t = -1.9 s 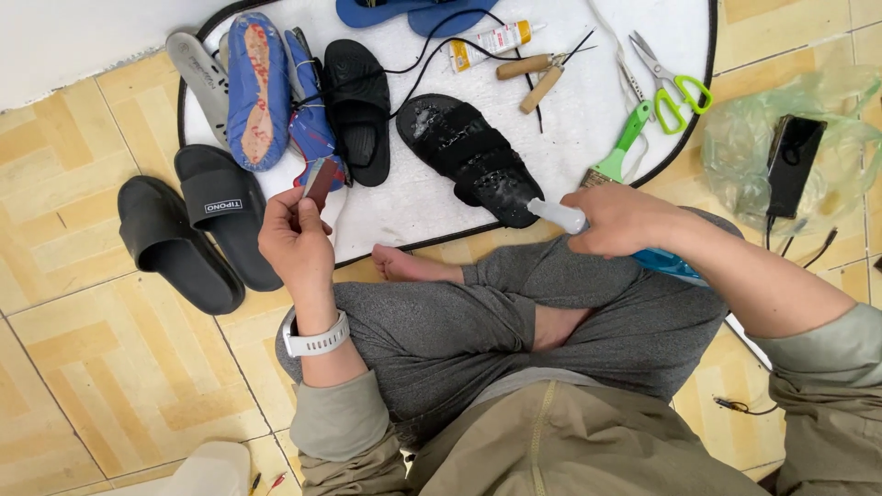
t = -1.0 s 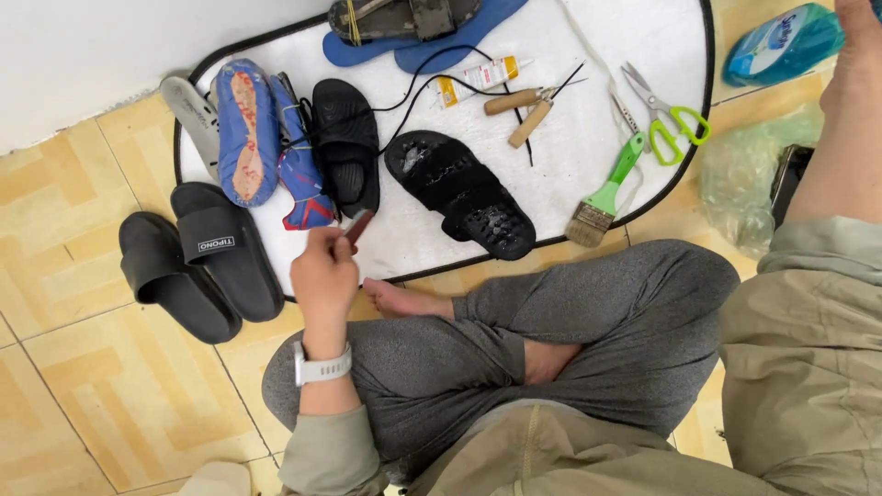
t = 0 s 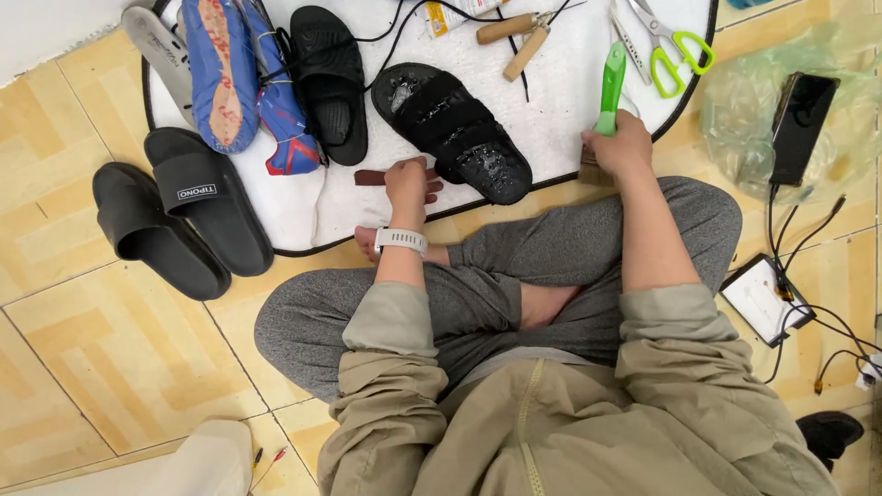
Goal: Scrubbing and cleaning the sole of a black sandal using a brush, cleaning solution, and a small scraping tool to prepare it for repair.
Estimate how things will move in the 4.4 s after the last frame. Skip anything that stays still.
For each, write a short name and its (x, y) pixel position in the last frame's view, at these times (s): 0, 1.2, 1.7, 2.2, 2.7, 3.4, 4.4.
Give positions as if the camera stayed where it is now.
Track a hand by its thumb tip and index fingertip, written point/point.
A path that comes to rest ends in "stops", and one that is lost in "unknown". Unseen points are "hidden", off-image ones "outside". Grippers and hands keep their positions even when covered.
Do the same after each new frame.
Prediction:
black three-strap sandal: (452, 132) (453, 116) (435, 131) (429, 136) (411, 129) (414, 134) (422, 145)
green-handled paintbrush: (608, 113) (603, 181) (641, 366) outside (503, 455) outside (503, 428)
small reddish-brown scraping tool: (375, 178) (369, 215) stops
left hand: (422, 161)/(421, 161) (428, 134)/(434, 120) (395, 173)/(428, 150) (397, 188)/(430, 162) (389, 189)/(421, 162) (386, 191)/(416, 160) (390, 199)/(423, 178)
right hand: (588, 134)/(604, 125) (581, 163)/(562, 178) (563, 292)/(564, 275) (493, 360)/(478, 359) (477, 320)/(474, 316) (523, 348)/(520, 320) (478, 341)/(479, 334)

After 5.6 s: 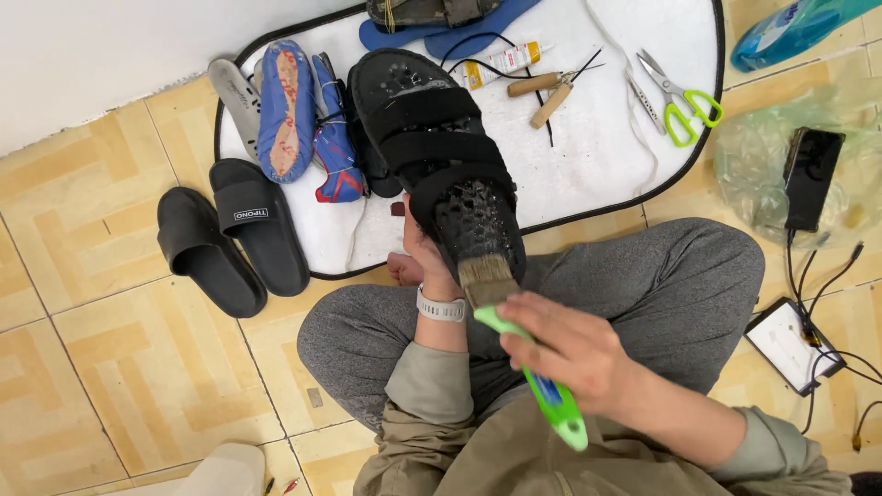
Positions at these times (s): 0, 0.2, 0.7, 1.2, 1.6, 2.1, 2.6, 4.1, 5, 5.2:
black three-strap sandal: (441, 163) (460, 158) (455, 149) (437, 143) (481, 144) (469, 153) (457, 143) (465, 162) (459, 171) (466, 167)
green-handled paintbrush: (521, 347) (502, 263) (478, 228) (473, 240) (495, 239) (487, 240) (506, 237) (504, 271) (531, 309) (512, 217)
left hand: (419, 212)/(455, 193) (421, 218)/(455, 192) (425, 214)/(448, 189) (433, 211)/(455, 187) (411, 219)/(427, 200) (401, 224)/(418, 205) (403, 226)/(418, 207) (426, 209)/(454, 192) (426, 205)/(462, 185) (431, 211)/(458, 192)
right hand: (502, 338)/(506, 327) (486, 262)/(483, 251) (464, 236)/(467, 214) (458, 250)/(463, 229) (482, 239)/(475, 226) (476, 254)/(474, 244) (490, 248)/(490, 237) (492, 266)/(490, 259) (534, 341)/(540, 331) (517, 250)/(505, 237)

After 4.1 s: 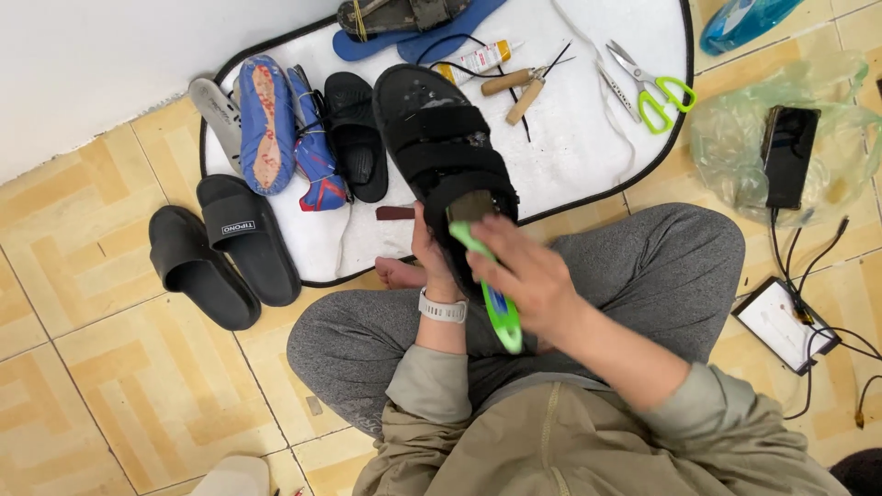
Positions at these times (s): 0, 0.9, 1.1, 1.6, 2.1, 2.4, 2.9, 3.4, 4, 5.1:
black three-strap sandal: (448, 168) (440, 177) (448, 173) (464, 181) (442, 168) (444, 165) (434, 165) (434, 158) (452, 160) (495, 218)
green-handled paintbrush: (482, 269) (512, 304) (485, 216) (475, 201) (482, 219) (518, 291) (522, 308) (576, 312) (520, 300) (635, 123)
left hand: (413, 216)/(439, 198) (411, 212)/(444, 191) (417, 218)/(442, 198) (427, 222)/(454, 203) (418, 212)/(450, 190) (419, 204)/(440, 181) (404, 206)/(424, 182) (403, 194)/(426, 175) (432, 200)/(433, 166) (448, 244)/(480, 195)
right hand: (471, 265)/(468, 258) (518, 336)/(522, 325) (493, 248)/(480, 236) (495, 233)/(470, 218) (499, 261)/(487, 250) (535, 320)/(522, 309) (540, 339)/(523, 328) (587, 343)/(584, 318) (530, 313)/(526, 305) (634, 153)/(651, 124)

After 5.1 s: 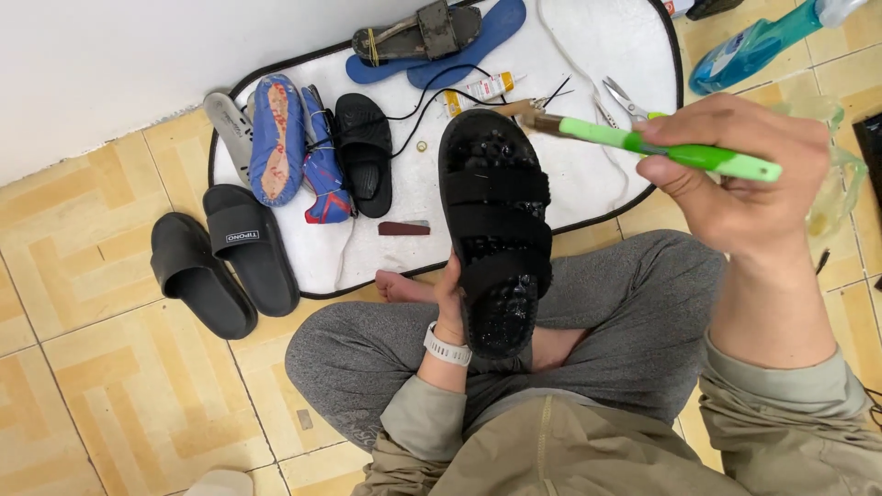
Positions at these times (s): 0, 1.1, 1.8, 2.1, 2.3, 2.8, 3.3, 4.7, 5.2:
green-handled paintbrush: (627, 141) (637, 145) (542, 173) (531, 166) (565, 144) (546, 175) (805, 146) (623, 187) (717, 167)
left hand: (450, 255)/(481, 210) (461, 258)/(474, 215) (464, 260)/(460, 216) (468, 265)/(465, 219) (468, 267)/(464, 221) (477, 272)/(474, 226) (455, 260)/(501, 223) (471, 276)/(480, 229) (463, 262)/(506, 226)
right hand: (626, 168)/(642, 142) (673, 124)/(673, 126) (527, 176)/(515, 157) (521, 168)/(516, 161) (550, 155)/(544, 143) (538, 178)/(534, 166) (762, 113)/(758, 127) (605, 182)/(612, 179) (686, 143)/(678, 132)

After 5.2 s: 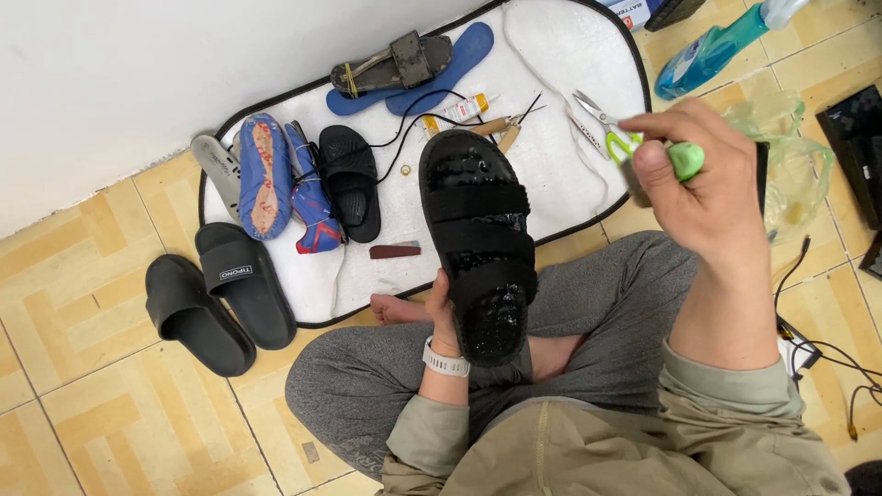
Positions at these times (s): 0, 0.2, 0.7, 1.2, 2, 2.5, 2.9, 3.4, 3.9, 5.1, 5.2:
black three-strap sandal: (478, 245) (479, 249) (480, 246) (474, 246) (459, 241) (463, 239) (439, 238) (437, 232) (427, 225) stops
green-handled paintbrush: (664, 161) (610, 153) (606, 148) (536, 167) (592, 157) (572, 209) (532, 338) (466, 255) (476, 282) (534, 333) (498, 295)
left hand: (446, 274)/(485, 236) (446, 273)/(486, 237) (439, 270)/(471, 234) (440, 271)/(460, 233) (432, 269)/(466, 231) (436, 266)/(454, 222) (410, 258)/(440, 239) (413, 268)/(448, 245) (405, 265)/(423, 243) (398, 255)/(427, 229) (399, 255)/(423, 235)
right hand: (633, 142)/(626, 132) (605, 154)/(606, 130) (662, 129)/(623, 145) (580, 156)/(565, 159) (630, 140)/(624, 145) (609, 201)/(606, 203) (541, 381)/(539, 359) (462, 286)/(460, 247) (465, 320)/(467, 279) (550, 380)/(536, 340) (508, 341)/(499, 307)

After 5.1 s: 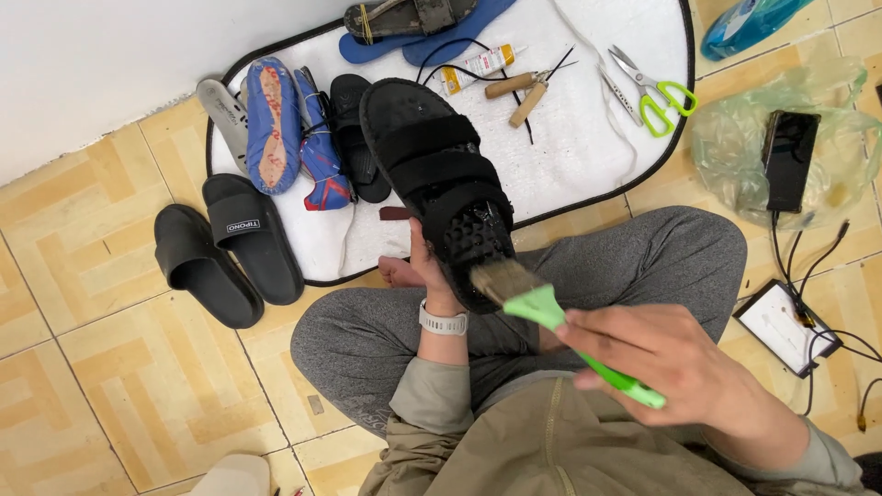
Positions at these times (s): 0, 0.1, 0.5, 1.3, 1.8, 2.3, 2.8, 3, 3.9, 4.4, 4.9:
black three-strap sandal: (438, 190) (442, 191) (445, 186) (468, 122) (449, 145) (450, 158) (448, 168) (450, 160) (437, 167) (438, 160) (454, 161)
green-handled paintbrush: (558, 322) (522, 279) (572, 343) (605, 201) (623, 191) (622, 136) (672, 56) (623, 109) (581, 191) (589, 192) (547, 216)
left hand: (414, 223)/(447, 198) (416, 224)/(441, 204) (418, 226)/(449, 203) (439, 185)/(447, 132) (430, 201)/(441, 142) (427, 207)/(440, 150) (416, 212)/(444, 161) (413, 213)/(446, 167) (406, 209)/(434, 168) (392, 217)/(412, 177) (426, 212)/(431, 153)
right hand: (571, 373)/(560, 330) (529, 328)/(523, 293) (586, 383)/(570, 341) (675, 193)/(652, 184) (668, 175)/(654, 172) (681, 114)/(657, 118) (702, 40)/(694, 40) (673, 114)/(655, 94) (588, 236)/(586, 208) (611, 239)/(618, 201) (586, 226)/(583, 195)

